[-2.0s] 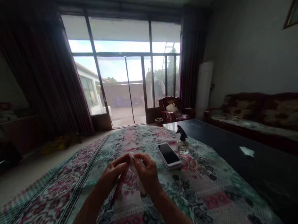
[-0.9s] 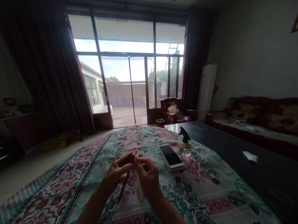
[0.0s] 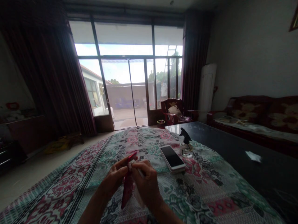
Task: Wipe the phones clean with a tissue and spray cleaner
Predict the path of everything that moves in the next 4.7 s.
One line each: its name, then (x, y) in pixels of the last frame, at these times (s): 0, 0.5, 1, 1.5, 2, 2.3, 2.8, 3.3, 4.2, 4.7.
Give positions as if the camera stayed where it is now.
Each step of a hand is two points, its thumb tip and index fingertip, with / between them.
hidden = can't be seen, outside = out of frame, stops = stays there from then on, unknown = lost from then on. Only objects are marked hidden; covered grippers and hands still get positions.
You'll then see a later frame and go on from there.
red phone with black screen: (129, 182) (130, 181) (129, 182) (129, 179) (126, 176) (132, 173) (127, 180) (125, 180) (120, 180) (122, 176)
white tissue: (138, 191) (140, 183) (138, 184) (136, 194) (143, 185) (150, 179) (150, 184) (150, 185) (151, 185) (147, 185)
left hand: (130, 166)/(135, 156) (133, 169)/(136, 153) (133, 169)/(136, 154) (131, 167)/(134, 153) (127, 164)/(130, 152) (138, 178)/(137, 159) (127, 194)/(129, 168) unknown
right hand: (134, 165)/(131, 166) (137, 164)/(135, 164) (137, 164)/(135, 164) (133, 168)/(132, 170) (137, 164)/(135, 165) (147, 157)/(145, 156) (146, 162)/(144, 162) (146, 162)/(144, 162) (147, 162)/(145, 162) (143, 163)/(141, 164)

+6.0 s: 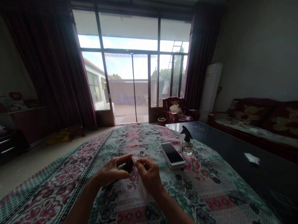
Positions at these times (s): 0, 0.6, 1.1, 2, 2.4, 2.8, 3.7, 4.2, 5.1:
red phone with black screen: (124, 169) (122, 167) (123, 168) (123, 167) (124, 168) (126, 168) (121, 171) (132, 167) (137, 169)
white tissue: (141, 183) (141, 186) (143, 182) (141, 186) (146, 187) (158, 196) (146, 214) stops
left hand: (126, 175)/(134, 155) (125, 172)/(131, 153) (126, 174)/(133, 155) (126, 174)/(132, 154) (129, 174)/(134, 155) (131, 176)/(134, 157) (107, 173)/(110, 171) (123, 166)/(123, 160) (131, 172)/(132, 164)
right hand: (138, 162)/(135, 163) (135, 163)/(133, 165) (138, 160)/(135, 161) (137, 163)/(134, 164) (138, 164)/(136, 164) (145, 175)/(147, 177) (133, 181)/(129, 163) (135, 180)/(140, 163) (140, 183)/(146, 169)

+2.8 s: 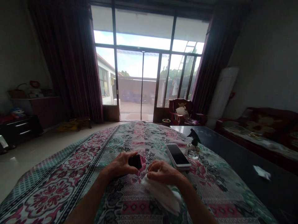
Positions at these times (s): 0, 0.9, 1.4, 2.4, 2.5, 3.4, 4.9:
red phone with black screen: (133, 162) (127, 164) (138, 163) (143, 165) (143, 165) (177, 148) (178, 153)
white tissue: (162, 194) (168, 198) stops
left hand: (137, 170)/(140, 153) (114, 164)/(117, 163) (129, 160)/(129, 155) (137, 167)/(138, 159) (137, 166)/(137, 158) (177, 152)/(174, 144) (173, 146)/(170, 145)
right hand: (152, 171)/(153, 174) (138, 175)/(135, 158) (140, 175)/(145, 160) (145, 179)/(151, 166) (146, 177)/(151, 165) (177, 156)/(183, 152) (189, 159)/(190, 153)

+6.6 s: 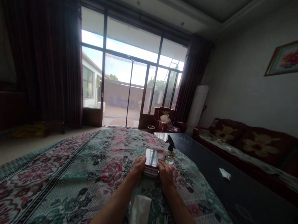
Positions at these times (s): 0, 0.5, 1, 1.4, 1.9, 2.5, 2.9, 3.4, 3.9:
red phone with black screen: (151, 158) (108, 158) (21, 186) (15, 188) (15, 191) (22, 187) (25, 187) (16, 190) (19, 189)
white phone stack: (150, 172) (93, 183) outside outside outside outside stops
left hand: (150, 156)/(148, 162) (103, 159)/(108, 161) (5, 188)/(19, 185) outside/(14, 184) outside/(9, 188) outside/(10, 186) outside/(11, 188) outside/(5, 191) unknown

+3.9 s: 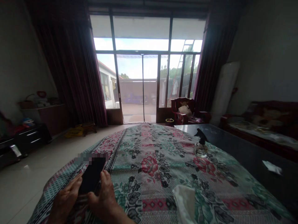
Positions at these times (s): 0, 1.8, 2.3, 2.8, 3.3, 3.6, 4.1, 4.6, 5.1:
red phone with black screen: (92, 175) (156, 171) (147, 170) (152, 170) (152, 172) (155, 167) stops
white tissue: (185, 203) (185, 203) (185, 203) (185, 203) (185, 203) (186, 209) (164, 167) (172, 170) (167, 172)
right hand: (93, 198)/(101, 172) (153, 169)/(150, 167) (152, 174)/(149, 167) (153, 176)/(150, 166) (170, 167)/(166, 165) (182, 193)/(181, 191) (176, 160)/(172, 161) (178, 155)/(176, 155) (194, 152)/(193, 152)

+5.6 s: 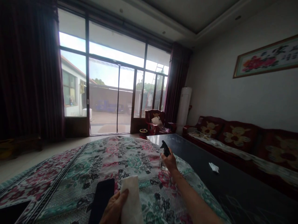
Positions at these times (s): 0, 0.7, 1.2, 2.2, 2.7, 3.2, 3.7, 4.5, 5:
white tissue: (131, 199) (124, 203) (127, 180) (119, 179) (132, 192) (130, 187) (132, 193) (128, 187) (124, 182)
clear spray bottle with black trigger: (165, 156) (162, 181) (157, 195) (166, 208) (166, 208) (167, 209) (168, 207) (166, 208) (169, 209)
left hand: (130, 188)/(131, 190) (125, 186)/(127, 183) (123, 172)/(123, 168) (114, 172)/(115, 168) (129, 178)/(131, 175) (127, 176)/(128, 173) (130, 179)/(131, 176) (124, 175)/(126, 172) (119, 173)/(120, 169)
right hand: (162, 153)/(164, 149) (157, 171)/(154, 167) (150, 179)/(144, 172) (157, 210)/(149, 209) (157, 206)/(150, 204) (157, 209)/(148, 208) (154, 199)/(149, 197) (152, 202)/(150, 202) (155, 199)/(155, 200)

